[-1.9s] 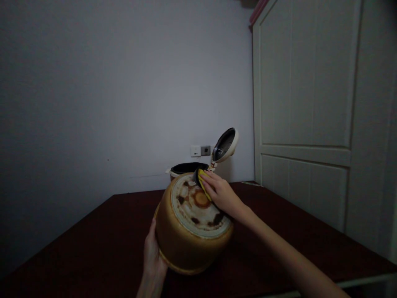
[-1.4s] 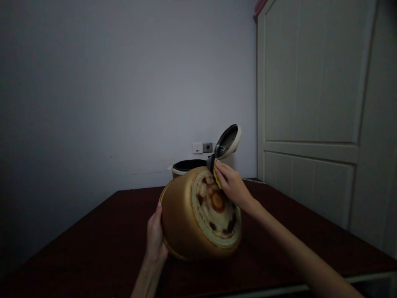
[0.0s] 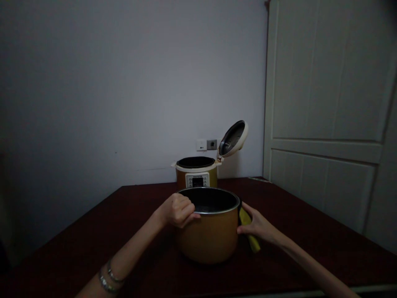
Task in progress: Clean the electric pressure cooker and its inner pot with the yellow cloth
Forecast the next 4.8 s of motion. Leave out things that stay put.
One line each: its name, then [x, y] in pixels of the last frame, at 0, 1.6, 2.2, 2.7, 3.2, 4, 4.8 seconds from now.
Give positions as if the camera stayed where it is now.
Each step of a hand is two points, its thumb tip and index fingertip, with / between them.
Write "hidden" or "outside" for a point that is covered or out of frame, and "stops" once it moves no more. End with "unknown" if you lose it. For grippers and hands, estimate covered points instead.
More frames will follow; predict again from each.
yellow and grey cloth: [249, 229] [253, 229] [250, 202] [213, 185] [180, 204] [208, 217] [198, 197]
left hand: [199, 216]/[187, 218] [189, 233]/[179, 228] [186, 235]/[177, 229] [173, 220]/[166, 195] [183, 236]/[178, 200] [171, 208]/[177, 203] [182, 201]/[184, 196]
right hand: [237, 232]/[227, 200] [246, 218]/[245, 205] [249, 192]/[247, 187] [212, 179]/[210, 173] [180, 200]/[179, 191] [208, 223]/[211, 225] [211, 199]/[210, 203]

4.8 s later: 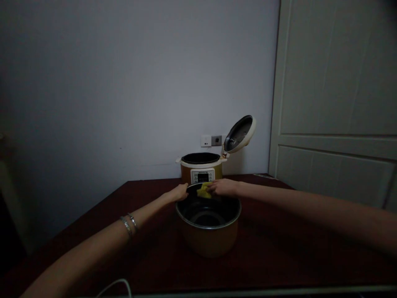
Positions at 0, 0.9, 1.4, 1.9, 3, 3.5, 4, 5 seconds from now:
yellow and grey cloth: [204, 191] [179, 200] [195, 195] [208, 191] [187, 192] [227, 216] [206, 216] [253, 220]
right hand: [217, 194]/[216, 197] [177, 202]/[182, 211] unknown

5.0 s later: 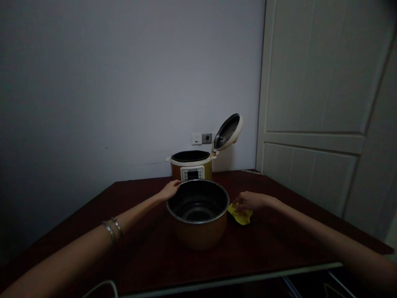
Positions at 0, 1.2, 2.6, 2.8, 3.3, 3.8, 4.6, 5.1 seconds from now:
golden inner pot: [198, 215] [194, 173] [190, 146] [191, 147] [191, 151] [191, 157] stops
yellow and grey cloth: [240, 214] [243, 205] stops
left hand: [182, 187]/[184, 185] [162, 151]/[159, 154] [174, 134]/[174, 135] [174, 136]/[174, 137] [176, 141]/[174, 143] [174, 152]/[174, 154] [174, 156]/[173, 158] [173, 149]/[171, 153]
right hand: [237, 207]/[235, 206] [224, 146]/[225, 147] [207, 133]/[208, 133] [207, 134]/[208, 134] [207, 140]/[209, 141] [207, 151]/[208, 152] [204, 154]/[206, 153] [219, 122]/[217, 121]

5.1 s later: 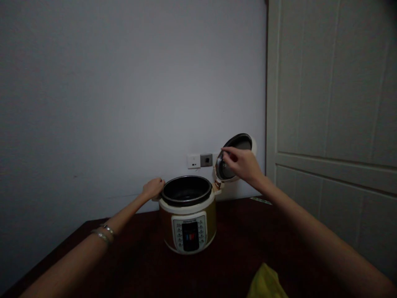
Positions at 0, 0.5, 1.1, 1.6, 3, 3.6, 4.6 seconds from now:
hinged pressure cooker lid: [236, 155] [236, 158] [236, 158] hidden [187, 185] [187, 189] [188, 191]
left hand: [164, 180]/[161, 184] [127, 225]/[136, 226] [130, 228]/[138, 231] [135, 227]/[141, 232] [135, 229]/[141, 233] [135, 229]/[141, 233] [128, 202]/[135, 204]
right hand: [224, 154]/[221, 150] [254, 154]/[251, 156] [243, 156]/[237, 157] unknown

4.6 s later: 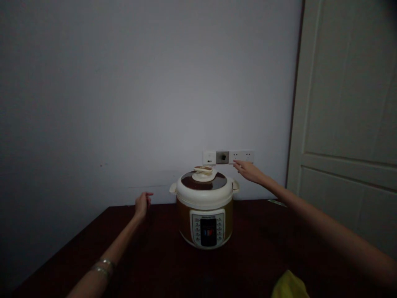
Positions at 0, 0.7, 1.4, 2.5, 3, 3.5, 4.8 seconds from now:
left hand: [148, 192]/[154, 195] [214, 171]/[211, 170] [214, 169]/[210, 171] [214, 167]/[208, 169] [214, 167]/[207, 166] [210, 161]/[205, 156] [177, 175]/[177, 188]
right hand: [233, 165]/[230, 162] [245, 191]/[242, 185] [243, 199]/[237, 187] stops

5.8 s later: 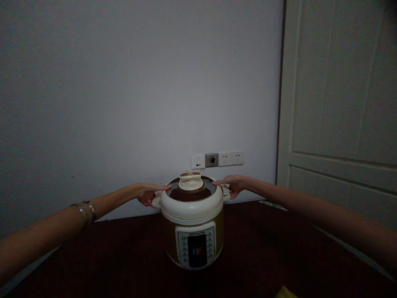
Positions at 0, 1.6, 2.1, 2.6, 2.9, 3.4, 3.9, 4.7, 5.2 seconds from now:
electric pressure cooker: [194, 228] [204, 230] stops
hinged pressure cooker lid: [192, 195] [212, 203] [208, 201] stops
left hand: [170, 186]/[163, 199] [197, 188]/[194, 206] [185, 182]/[186, 192] unknown
right hand: [214, 184]/[219, 185] [248, 189]/[254, 193] [242, 182]/[251, 175] [178, 195]/[177, 194] [172, 217]/[174, 210] [176, 228]/[181, 223] stops

